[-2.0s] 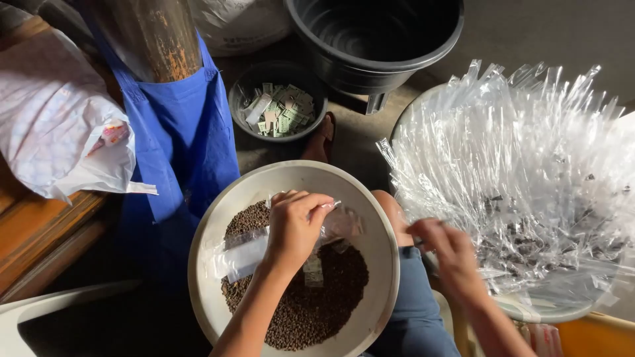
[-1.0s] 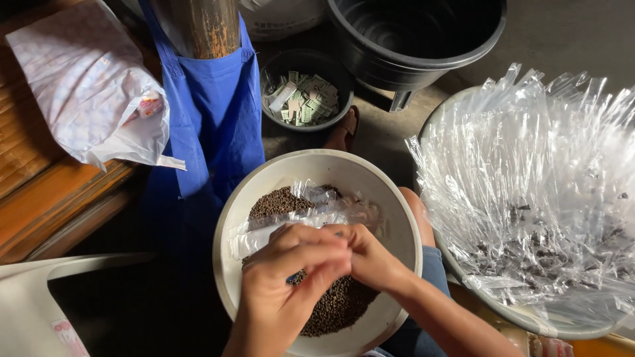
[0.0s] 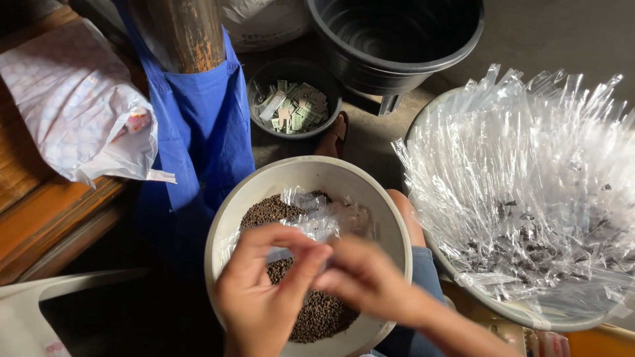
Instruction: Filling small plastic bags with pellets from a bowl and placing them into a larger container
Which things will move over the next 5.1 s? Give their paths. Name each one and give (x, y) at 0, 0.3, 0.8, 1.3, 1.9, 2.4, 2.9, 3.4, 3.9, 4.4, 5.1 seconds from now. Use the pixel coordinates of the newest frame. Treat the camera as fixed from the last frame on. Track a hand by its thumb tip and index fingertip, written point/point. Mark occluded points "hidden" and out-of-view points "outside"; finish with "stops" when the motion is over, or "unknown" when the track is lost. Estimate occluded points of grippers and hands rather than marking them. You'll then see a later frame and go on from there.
small blue measuring scoop: (340, 262) (354, 266) (338, 322) (358, 237) (363, 259) (391, 251) (416, 243) (321, 248) (313, 262) (358, 236) (400, 233)
narrow clear plastic bag: (319, 260) (343, 276) (312, 272) (339, 253) (341, 264) (502, 207) hidden hidden hidden hidden hidden
narrow clear plastic bag: hidden hidden hidden hidden hidden hidden (344, 210) (309, 240) (281, 301) (328, 273) (332, 234)
left hand: (326, 256)/(302, 236) (375, 294)/(344, 228) (310, 241)/(312, 228) (333, 247)/(329, 237) (338, 242)/(336, 248) (367, 214)/(369, 202) (346, 205)/(348, 206) (311, 236)/(304, 225) (309, 315)/(249, 290) (345, 285)/(324, 258) (312, 244)/(311, 237)
right hand: (316, 282)/(313, 270) (333, 276)/(335, 271) (338, 315)/(321, 318) (342, 240)/(337, 248) (342, 258)/(341, 258) (491, 232)/(491, 228) (432, 222)/(412, 230) (308, 253)/(297, 227) (305, 266)/(309, 277) (361, 228)/(347, 244) (378, 241)/(374, 239)

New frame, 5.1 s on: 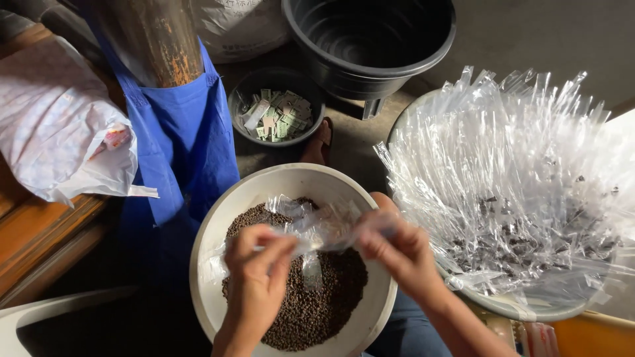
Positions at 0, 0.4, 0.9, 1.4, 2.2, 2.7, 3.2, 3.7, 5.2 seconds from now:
small blue measuring scoop: (385, 232) (343, 239) (358, 261) (360, 289) (381, 261) (297, 266) (331, 257) (328, 279) (353, 262)
narrow clear plastic bag: (319, 236) (330, 252) (326, 271) (299, 244) hidden hidden hidden hidden hidden
narrow clear plastic bag: hidden hidden hidden hidden (337, 207) (246, 327) (318, 290) (308, 261) (323, 271)
left hand: (300, 247)/(298, 240) (317, 269)/(329, 269) (320, 264)/(315, 262) (244, 195)/(245, 195) (336, 201)/(323, 212) (309, 336)/(258, 316) (344, 299)/(314, 279) (326, 267)/(299, 245) (340, 277)/(335, 270)
right hand: (364, 241)/(360, 239) (333, 245)/(336, 254) (340, 271)/(340, 290) (339, 289)/(344, 291) (387, 231)/(373, 223) (294, 274)/(296, 279) (324, 243)/(327, 259) (305, 289)/(306, 277) (333, 262)/(327, 251)

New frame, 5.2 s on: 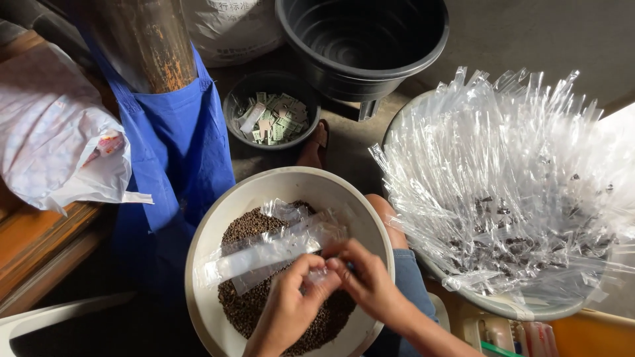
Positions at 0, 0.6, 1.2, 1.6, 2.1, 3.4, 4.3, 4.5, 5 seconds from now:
small blue measuring scoop: (349, 266) (348, 260) (347, 255) (324, 263) (299, 272) (331, 323) (351, 246) (344, 284) (333, 268)
narrow clear plastic bag: (319, 276) (476, 197) hidden hidden hidden hidden hidden hidden hidden
narrow clear plastic bag: hidden hidden (314, 211) (310, 211) (266, 326) (303, 288) (326, 258) (287, 242) (475, 191)
left hand: (337, 282)/(332, 274) (347, 216)/(334, 205) (308, 205)/(309, 202) (310, 247)/(311, 235) (283, 319)/(241, 314) (295, 253)/(290, 238) (339, 282)/(333, 260) (242, 208)/(247, 210) (320, 191)/(320, 192)
right hand: (329, 266)/(323, 255) (465, 223)/(466, 217) (349, 241)/(333, 231) (296, 259)/(291, 268) (294, 266)/(298, 279) (320, 324)/(312, 323) (330, 254)/(330, 236) (325, 283)/(328, 287) (473, 232)/(485, 213)

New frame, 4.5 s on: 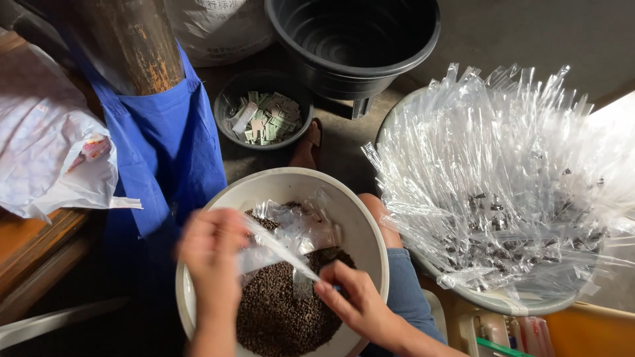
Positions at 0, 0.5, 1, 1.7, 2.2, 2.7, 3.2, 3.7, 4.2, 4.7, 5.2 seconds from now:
small blue measuring scoop: (337, 289) (326, 273) (315, 257) (299, 271) (288, 305) (379, 224) (324, 252) (336, 274) (346, 265) (381, 273) (409, 249)
narrow clear plastic bag: (280, 248) (469, 191) hidden hidden hidden hidden hidden hidden hidden hidden hidden
narrow clear plastic bag: hidden hidden (297, 242) (260, 328) (280, 288) (326, 256) (310, 272) (310, 284) (317, 282) (315, 238) (368, 246)
left hand: (232, 215)/(238, 216) (314, 194)/(313, 195) (304, 230)/(299, 230) (282, 330)/(262, 328) (290, 279)/(266, 268) (301, 282)/(307, 295) (300, 293)/(309, 289) (299, 290)/(296, 292) (329, 312)/(324, 281) (274, 210)/(275, 207) (333, 249)/(344, 248)
right hand: (319, 288)/(322, 293) (468, 232)/(480, 213) (309, 254)/(301, 221) (295, 254)/(299, 280) (279, 328)/(273, 319) (360, 230)/(359, 236) (311, 259)/(313, 267) (321, 279)/(319, 289) (321, 274)/(321, 252) (365, 279)/(364, 279) (398, 253)/(395, 244)

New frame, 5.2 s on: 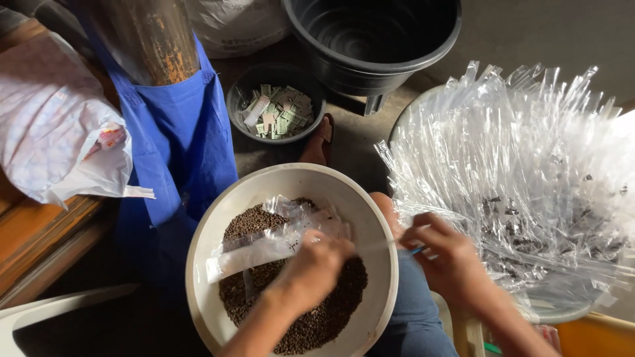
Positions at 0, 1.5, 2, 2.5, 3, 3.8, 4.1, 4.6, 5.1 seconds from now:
small blue measuring scoop: (417, 250) (394, 250) (306, 262) (326, 271) (309, 279) (331, 258) (346, 280) (344, 296) (315, 295)
narrow clear plastic bag: hidden (276, 251) (265, 317) (316, 311) (303, 287) (325, 284) (317, 288) (305, 270) (488, 195)
left hand: (339, 249)/(350, 248) (280, 248)/(277, 246) outside (330, 322)/(305, 312) (308, 302)/(283, 294) (313, 292)/(325, 292) (317, 301)/(310, 283) (279, 252)/(286, 255) (336, 233)/(337, 226)
right hand: (405, 254)/(402, 245) (402, 228)/(383, 241) (303, 259)/(306, 263) (320, 259)/(326, 282) (302, 309)/(297, 277) (320, 265)/(326, 266) (329, 286)/(327, 284) (330, 294)/(329, 297) (479, 218)/(485, 206)

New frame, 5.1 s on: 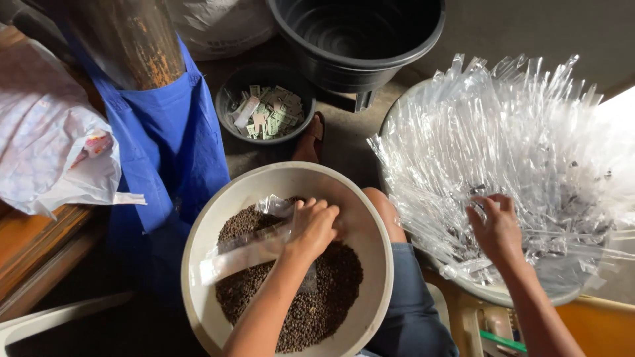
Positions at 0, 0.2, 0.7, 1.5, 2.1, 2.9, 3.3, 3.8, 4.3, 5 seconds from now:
small blue measuring scoop: (309, 289) (297, 289) (265, 289) (330, 245) (384, 199) (323, 274) (341, 265) (387, 271) (343, 272) (289, 273)
narrow clear plastic bag: hidden hidden (284, 278) (296, 291) (332, 230) (297, 265) (311, 289) (321, 225) hidden hidden
left hand: (330, 231)/(331, 223) (322, 213)/(322, 221) (302, 288)/(283, 285) (318, 291)/(295, 272) (289, 269)/(298, 288) (296, 270)/(292, 252) (313, 276)/(307, 272) (269, 198)/(270, 189) (325, 212)/(321, 218) outside
right hand: (469, 211)/(474, 199) (452, 212)/(444, 205) (284, 286)/(275, 277) (330, 239)/(314, 253) (362, 204)/(359, 207) (304, 279)/(302, 290) (323, 273)/(329, 289) (375, 278)/(367, 268) (457, 217)/(439, 216) (284, 283)/(284, 286)

